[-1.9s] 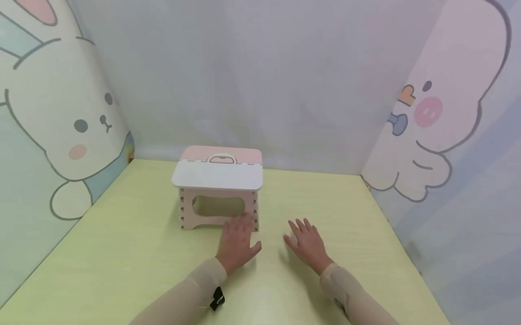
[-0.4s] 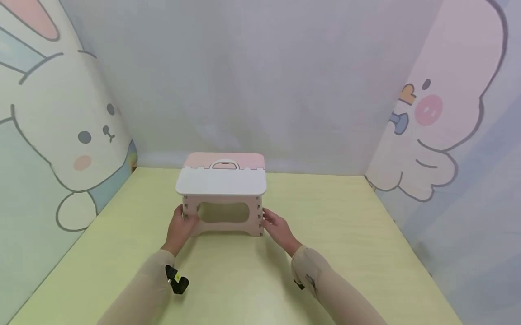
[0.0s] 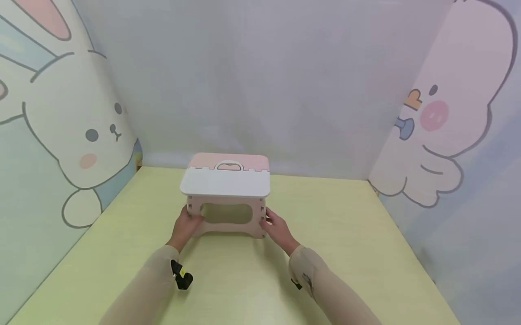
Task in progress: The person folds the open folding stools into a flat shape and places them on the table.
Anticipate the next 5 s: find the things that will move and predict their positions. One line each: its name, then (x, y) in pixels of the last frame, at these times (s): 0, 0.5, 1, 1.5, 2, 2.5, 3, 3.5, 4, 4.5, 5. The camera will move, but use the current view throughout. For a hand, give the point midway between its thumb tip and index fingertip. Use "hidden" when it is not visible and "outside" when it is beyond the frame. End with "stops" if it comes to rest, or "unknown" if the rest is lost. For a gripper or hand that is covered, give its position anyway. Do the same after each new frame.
pink and white folding stool: (226, 194) (239, 196) (256, 202) (263, 206) stops
left hand: (192, 213) (206, 217) (221, 226) (228, 235) (233, 237) stops
right hand: (260, 215) (271, 216) (289, 220) (292, 230) (288, 234) stops

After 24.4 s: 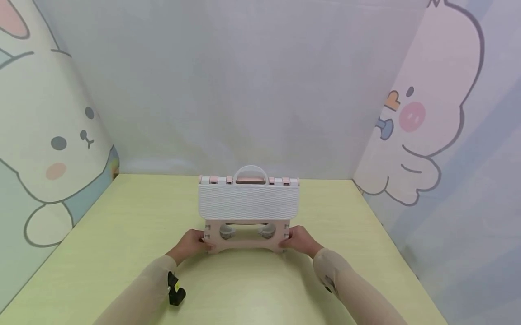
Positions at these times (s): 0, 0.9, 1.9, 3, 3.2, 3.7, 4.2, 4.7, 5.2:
left hand: (210, 250) (211, 249) (212, 249) (211, 250) (210, 251) (207, 247) (207, 235) stops
right hand: (279, 247) (281, 248) (281, 248) (281, 247) (280, 248) (284, 237) (284, 234) stops

